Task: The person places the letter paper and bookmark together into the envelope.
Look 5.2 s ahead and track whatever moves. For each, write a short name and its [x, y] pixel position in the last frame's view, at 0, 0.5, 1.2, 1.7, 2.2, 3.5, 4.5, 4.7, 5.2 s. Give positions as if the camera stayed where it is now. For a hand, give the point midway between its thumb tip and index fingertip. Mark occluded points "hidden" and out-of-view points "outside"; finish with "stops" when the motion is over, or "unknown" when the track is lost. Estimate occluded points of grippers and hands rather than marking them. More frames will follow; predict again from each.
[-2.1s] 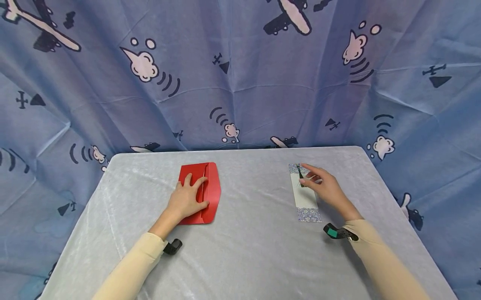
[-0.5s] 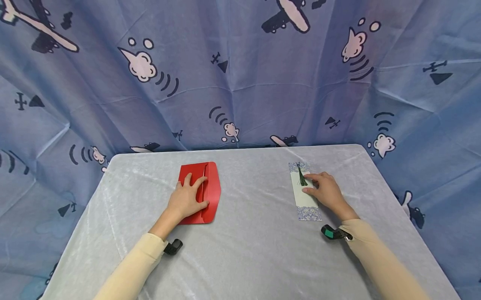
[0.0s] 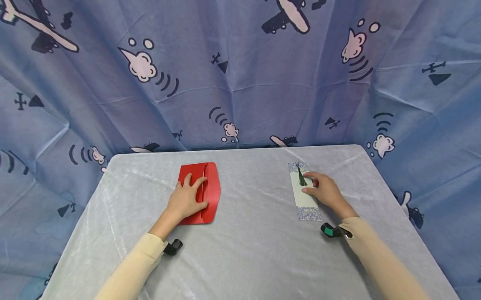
patterned letter paper with green-tasseled bookmark: [304, 192] [305, 192] [304, 191] [302, 191] [294, 190] [261, 188] [228, 190] [225, 190] [222, 191]
right hand: [311, 182] [309, 180] [309, 180] [310, 179] [301, 178] [269, 176] [235, 177] [232, 177] [229, 178]

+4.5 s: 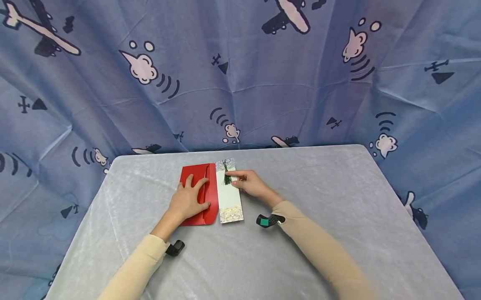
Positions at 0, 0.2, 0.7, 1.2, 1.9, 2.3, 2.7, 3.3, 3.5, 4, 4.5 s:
patterned letter paper with green-tasseled bookmark: [229, 191] [226, 191] [223, 191] [221, 191] [219, 192] [217, 192] [213, 193] stops
right hand: [237, 178] [233, 178] [231, 179] [229, 178] [228, 180] [226, 181] [223, 182] [219, 183] [219, 183] [220, 181] [224, 183]

